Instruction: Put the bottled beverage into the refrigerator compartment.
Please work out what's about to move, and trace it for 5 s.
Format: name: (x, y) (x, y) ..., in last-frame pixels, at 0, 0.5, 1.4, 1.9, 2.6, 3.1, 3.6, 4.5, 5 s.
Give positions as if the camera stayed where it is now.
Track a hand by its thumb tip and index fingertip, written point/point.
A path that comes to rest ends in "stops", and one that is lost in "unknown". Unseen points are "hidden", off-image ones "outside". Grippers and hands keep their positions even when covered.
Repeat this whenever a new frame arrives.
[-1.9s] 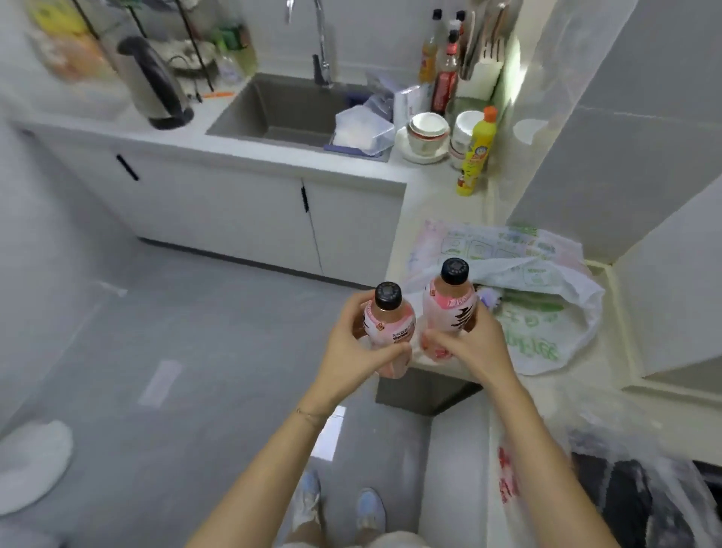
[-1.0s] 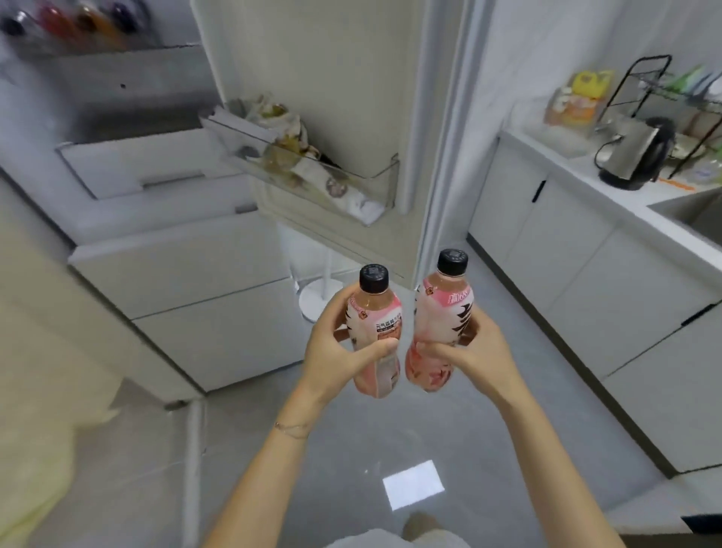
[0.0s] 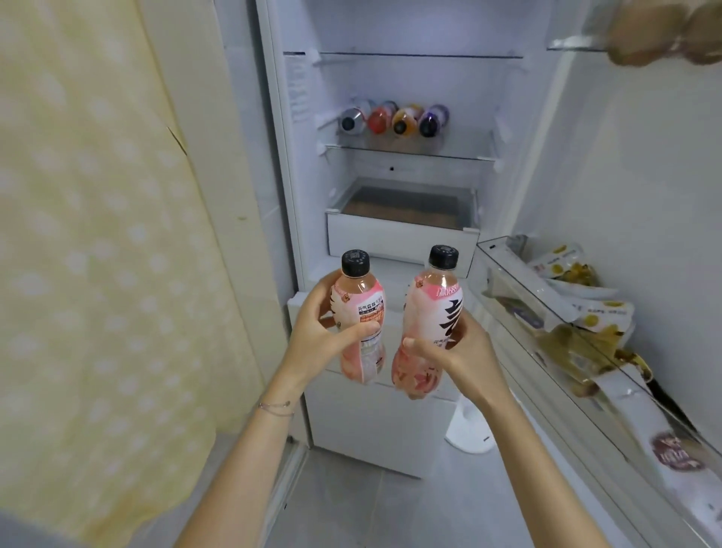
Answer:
pink drink bottle with black cap: (359, 320) (346, 226) (380, 102) (422, 98) (439, 116) (441, 130) (441, 125) (454, 116) (452, 115)
pink drink bottle with black cap: (429, 324) (404, 232) (429, 152) (448, 153) (455, 163) (455, 167) (456, 174) (469, 129) (485, 107)
left hand: (376, 326)/(353, 276) (358, 228)/(342, 192) (387, 108)/(374, 74) (428, 121)/(423, 78) (440, 133)/(446, 96) (432, 156)/(445, 120) (442, 146)/(451, 113) (465, 132)/(457, 113) (457, 133)/(454, 116)
right hand: (405, 343)/(423, 316) (383, 243)/(404, 223) (408, 158)/(433, 145) (424, 155)/(454, 147) (434, 165)/(461, 157) (433, 166)/(461, 163) (434, 176)/(461, 170) (445, 137)/(474, 125) (457, 122)/(486, 100)

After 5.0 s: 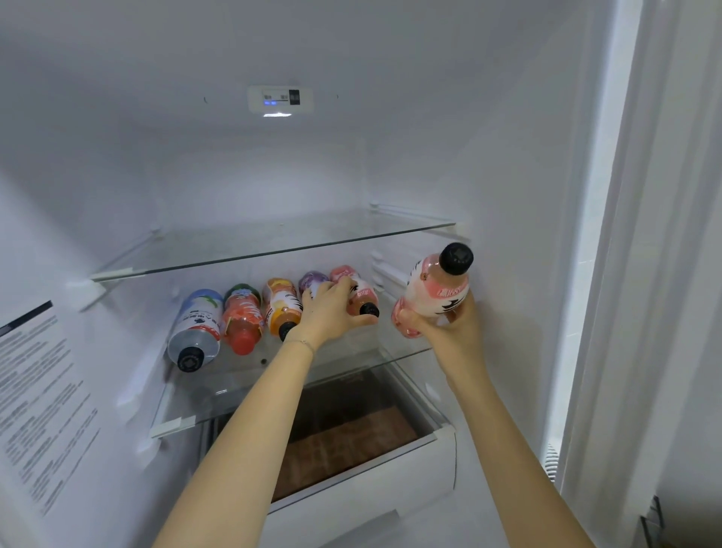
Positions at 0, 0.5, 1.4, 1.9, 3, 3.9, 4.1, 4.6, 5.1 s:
pink drink bottle with black cap: (433, 290) (412, 295) (413, 308) (390, 309) (286, 467) (252, 440) (237, 438) (214, 428) (210, 431)
left hand: (377, 314)/(356, 290) (375, 311)/(358, 280) (428, 331)/(408, 286) (363, 298)/(375, 280) (303, 489)/(283, 438) (265, 483)/(248, 434) (248, 476)/(240, 439) (258, 483)/(231, 449) (284, 521)/(247, 481)
right hand: (400, 317)/(428, 280) (389, 312)/(411, 287) (394, 329)/(421, 291) (355, 337)/(391, 276) (294, 502)/(277, 429) (269, 490)/(260, 425) (249, 481)/(243, 419) (225, 466)/(226, 414) (209, 473)/(221, 416)

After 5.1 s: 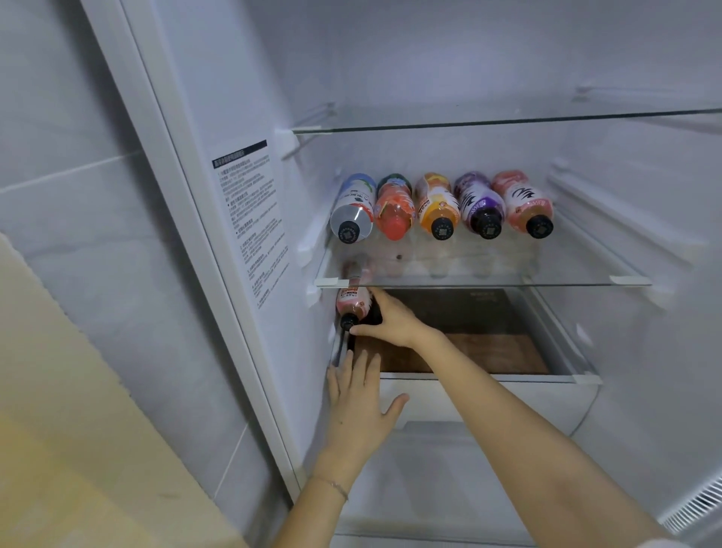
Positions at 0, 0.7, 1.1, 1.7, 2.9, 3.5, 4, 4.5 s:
left hand: (405, 389)/(376, 348) (546, 473)/(525, 393) outside unknown
right hand: (348, 331)/(361, 291) (561, 486)/(598, 415) unknown

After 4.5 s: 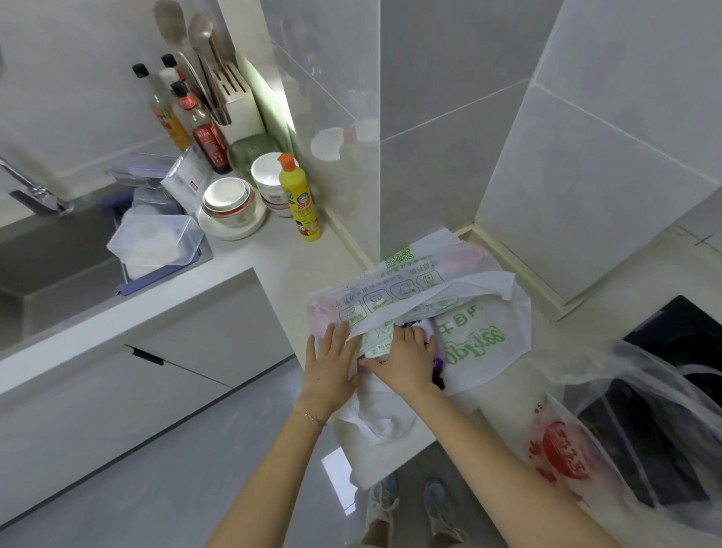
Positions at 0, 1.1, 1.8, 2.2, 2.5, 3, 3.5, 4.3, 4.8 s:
purple drink bottle with black cap: (430, 348) (426, 356) (428, 345) (432, 333) (431, 360) (429, 353) (428, 368) hidden hidden
small white and green drink carton: (377, 342) (390, 365) (390, 383) (394, 378) (390, 381) (393, 382) (387, 395) hidden hidden
left hand: (355, 394)/(353, 354) (412, 391)/(387, 352) (406, 403)/(386, 377) (410, 399)/(390, 369) (408, 403)/(384, 368) (408, 405)/(390, 369) (412, 419)/(376, 378) unknown
right hand: (358, 359)/(396, 330) (415, 347)/(420, 329) (431, 374)/(443, 331) (444, 321)/(455, 319) (428, 340)/(441, 340) (410, 388)/(432, 338) (416, 402)/(426, 355) unknown

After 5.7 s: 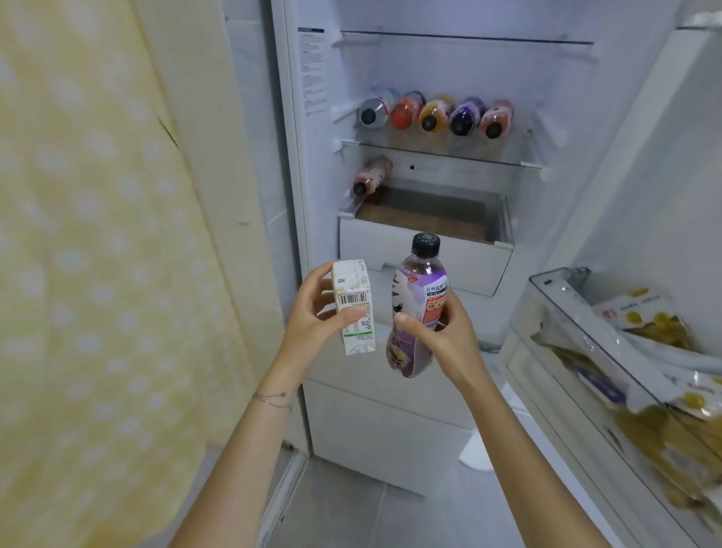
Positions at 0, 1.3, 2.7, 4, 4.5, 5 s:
purple drink bottle with black cap: (416, 307) (405, 182) (385, 182) (393, 175) stops
small white and green drink carton: (354, 306) (366, 190) (366, 194) (371, 190) (408, 178) (421, 193)
left hand: (367, 309)/(346, 267) (373, 196)/(365, 168) (374, 203)/(364, 170) (380, 195)/(368, 170) (407, 177)/(399, 160) (412, 195)/(417, 177)
right hand: (391, 317)/(416, 287) (397, 200)/(405, 171) (371, 202)/(392, 171) (384, 210)/(386, 185) (400, 194)/(414, 175) (419, 206)/(432, 177)

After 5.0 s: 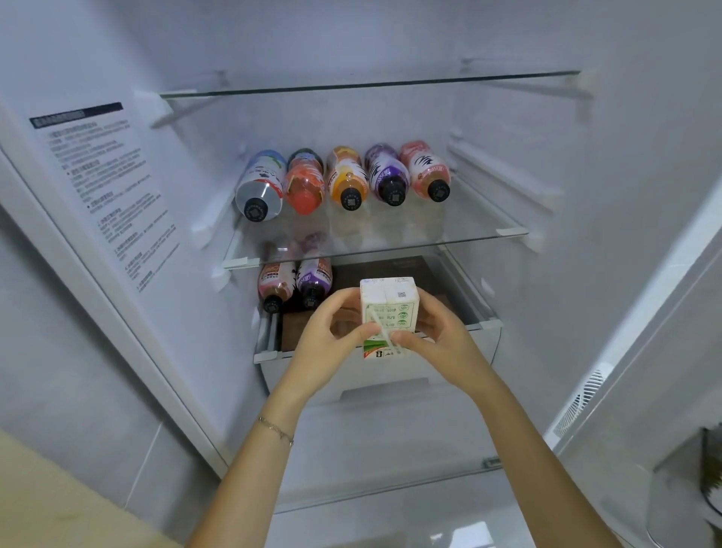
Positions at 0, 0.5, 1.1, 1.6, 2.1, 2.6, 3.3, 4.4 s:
small white and green drink carton: (388, 315) (385, 309) (407, 290) (416, 269) (419, 240) (421, 232) (421, 228) (415, 248)
left hand: (376, 323)/(372, 292) (379, 318)/(369, 291) (399, 298)/(393, 276) (395, 300)/(382, 267) (378, 315)/(367, 283) (376, 314)/(364, 283) (375, 312)/(361, 282) (385, 352)/(372, 296)
right hand: (391, 334)/(396, 288) (389, 324)/(395, 283) (388, 314)/(416, 266) (408, 287)/(424, 257) (416, 257)/(425, 245) (421, 248)/(429, 240) (426, 244)/(427, 239) (414, 339)/(443, 285)

